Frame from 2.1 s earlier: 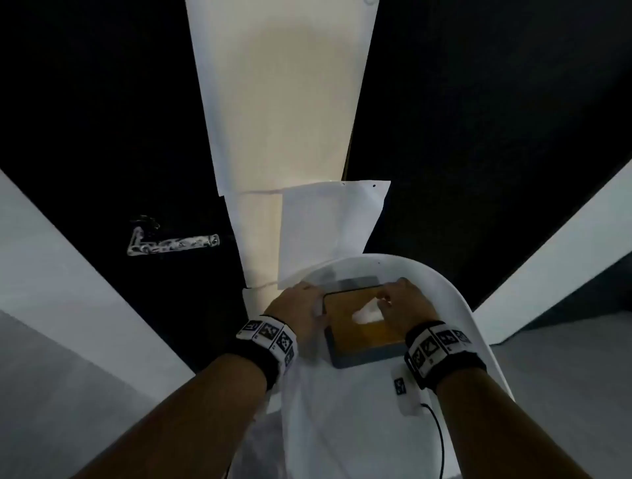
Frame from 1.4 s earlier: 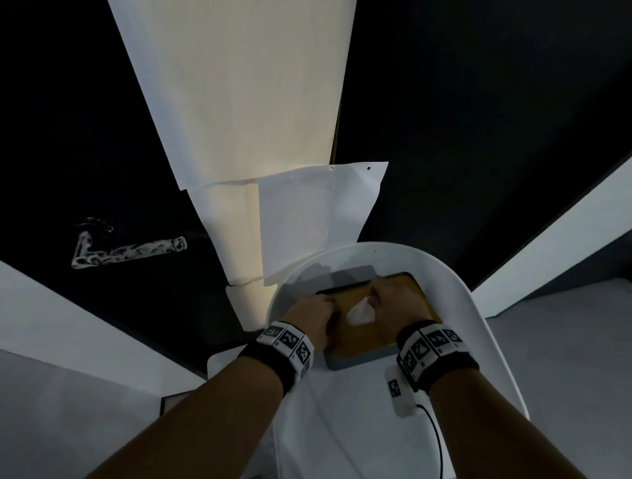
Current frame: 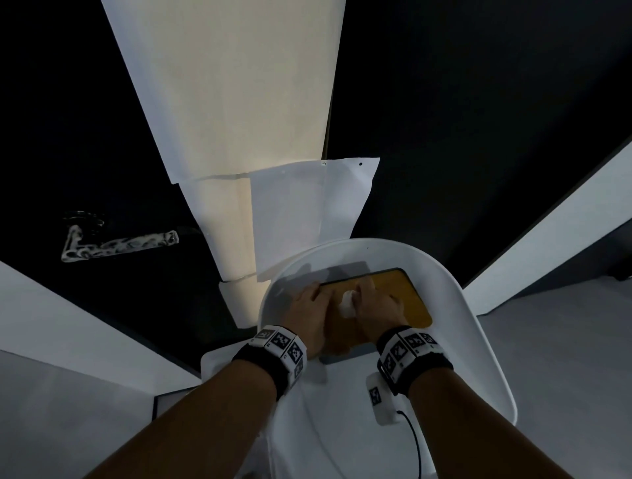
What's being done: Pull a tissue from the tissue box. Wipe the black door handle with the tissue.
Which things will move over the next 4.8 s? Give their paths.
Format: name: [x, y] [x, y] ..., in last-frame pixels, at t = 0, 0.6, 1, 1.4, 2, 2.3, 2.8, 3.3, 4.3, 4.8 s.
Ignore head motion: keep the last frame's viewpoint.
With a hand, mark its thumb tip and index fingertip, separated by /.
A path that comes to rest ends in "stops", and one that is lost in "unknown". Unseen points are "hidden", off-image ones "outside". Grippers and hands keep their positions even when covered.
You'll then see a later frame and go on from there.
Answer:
white tissue: [347, 303] [345, 302] [350, 294] [341, 278] [324, 288] [289, 291] [241, 300] [117, 295] outside [48, 266]
left hand: [350, 351]/[333, 287] [343, 341]/[332, 289] [347, 349]/[332, 290] [343, 318]/[329, 280] [314, 287]/[311, 291] [272, 283]/[276, 291] [217, 277]/[212, 305] [95, 281]/[97, 288] outside outside
right hand: [353, 298]/[357, 293] [350, 294]/[355, 295] [361, 262]/[362, 267] [357, 263]/[356, 266] [333, 260]/[338, 270] [302, 265]/[314, 275] [268, 272]/[271, 279] [154, 276]/[158, 286] [13, 228]/[31, 236] [84, 227]/[91, 235]

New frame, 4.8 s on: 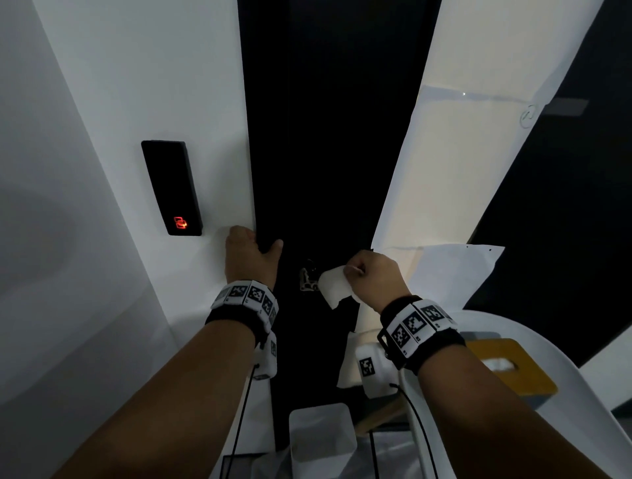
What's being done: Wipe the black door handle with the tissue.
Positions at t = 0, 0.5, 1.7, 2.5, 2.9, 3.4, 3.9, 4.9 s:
white tissue: [335, 285] [353, 281] [356, 284] [361, 277] [349, 281] [353, 283] [370, 286] [361, 284]
right hand: [353, 266]/[351, 271] [372, 266]/[366, 265] [367, 286]/[361, 287] [370, 275]/[368, 279] [359, 283]/[352, 283] [363, 287]/[358, 287] [376, 292]/[372, 292] [371, 283]/[358, 275]

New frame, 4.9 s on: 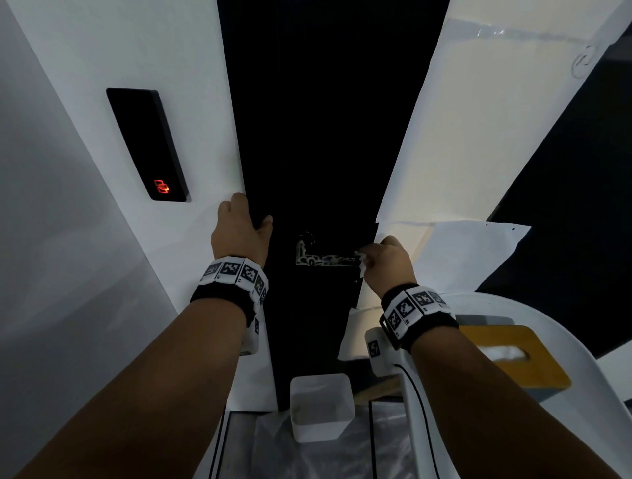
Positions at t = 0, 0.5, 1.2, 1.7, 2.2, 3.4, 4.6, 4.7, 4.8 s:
white tissue: [362, 261] [377, 262] [370, 257] [364, 267] [355, 270] [336, 261] [321, 260] [330, 254] [329, 261]
right hand: [373, 260]/[359, 251] [383, 263]/[380, 263] [376, 256]/[371, 258] [375, 264]/[369, 263] [362, 262]/[364, 279] [340, 266]/[337, 259] [329, 256]/[320, 251] [340, 252]/[331, 245] [337, 259]/[326, 251]

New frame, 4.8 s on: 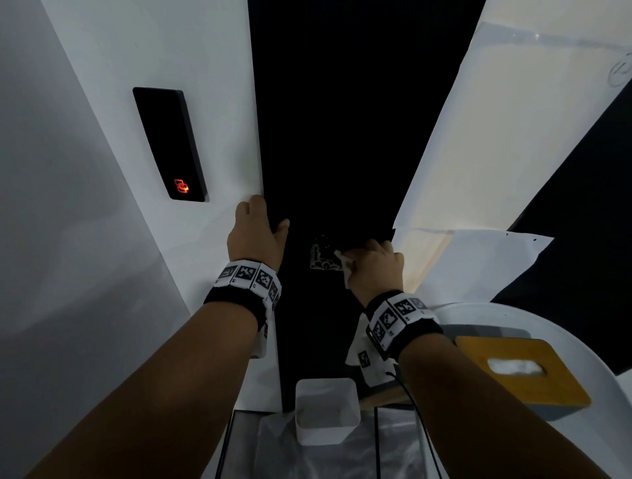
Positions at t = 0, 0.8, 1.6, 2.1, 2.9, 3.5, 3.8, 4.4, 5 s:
white tissue: [345, 266] [321, 254] [319, 249] [317, 250] [312, 249] [318, 257] [316, 252] [311, 261] [307, 256]
left hand: [287, 220]/[265, 210] [308, 247]/[302, 251] [293, 246]/[290, 247] [291, 232]/[290, 233] [282, 238]/[300, 237] [303, 262]/[308, 243] [306, 257]/[302, 244] [298, 253]/[316, 234] [297, 254]/[302, 227]
right hand: [353, 264]/[341, 256] [330, 244]/[331, 243] [342, 239]/[344, 247] [336, 237]/[344, 249] [343, 247]/[327, 244] [354, 251]/[336, 240] [341, 247]/[335, 241] [326, 256]/[328, 231] [332, 241]/[325, 237]

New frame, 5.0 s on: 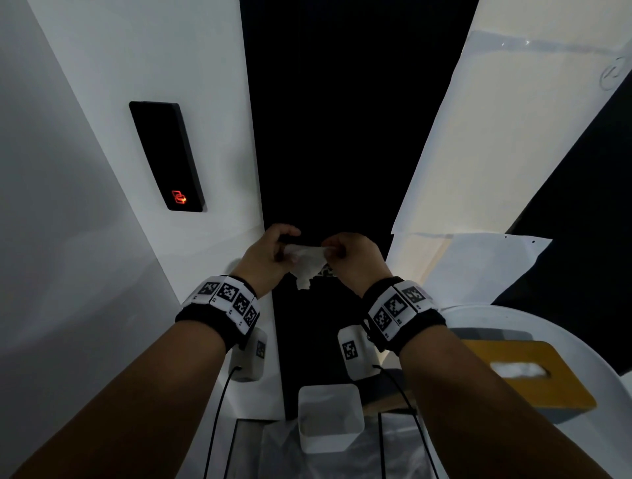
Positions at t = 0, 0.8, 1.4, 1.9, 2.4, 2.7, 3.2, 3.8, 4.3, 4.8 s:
white tissue: [306, 264] [330, 278] [346, 270] [336, 275] [321, 272] [324, 268] [319, 271] [317, 262] [319, 269] [312, 283]
left hand: [296, 261]/[300, 235] [317, 274]/[318, 270] [346, 282]/[336, 274] [322, 282]/[331, 272] [315, 278]/[323, 275] [317, 273]/[323, 264] [311, 272]/[318, 263] [305, 261]/[319, 250] [305, 266]/[319, 262] [307, 266]/[314, 264]
right hand: [331, 248]/[323, 245] [358, 269]/[347, 266] [372, 264]/[360, 257] [369, 267]/[361, 256] [368, 270]/[358, 267] stops

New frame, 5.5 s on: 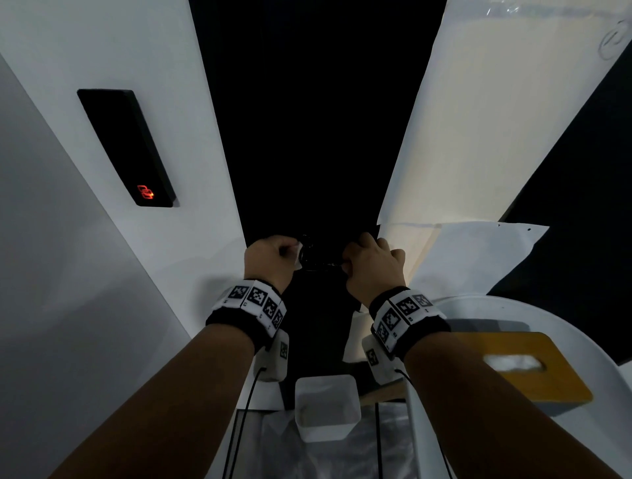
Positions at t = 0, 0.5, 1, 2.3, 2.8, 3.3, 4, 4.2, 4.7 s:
white tissue: [298, 256] [303, 253] [299, 275] [297, 283] [299, 258] [301, 259] [304, 260] [294, 259] [294, 250]
left hand: [293, 244]/[296, 242] [302, 246]/[304, 249] [300, 252]/[304, 257] [290, 268]/[288, 267] [292, 248]/[299, 245] [291, 263]/[303, 262] [301, 258]/[302, 261] [290, 256]/[295, 257] [289, 249]/[297, 246]

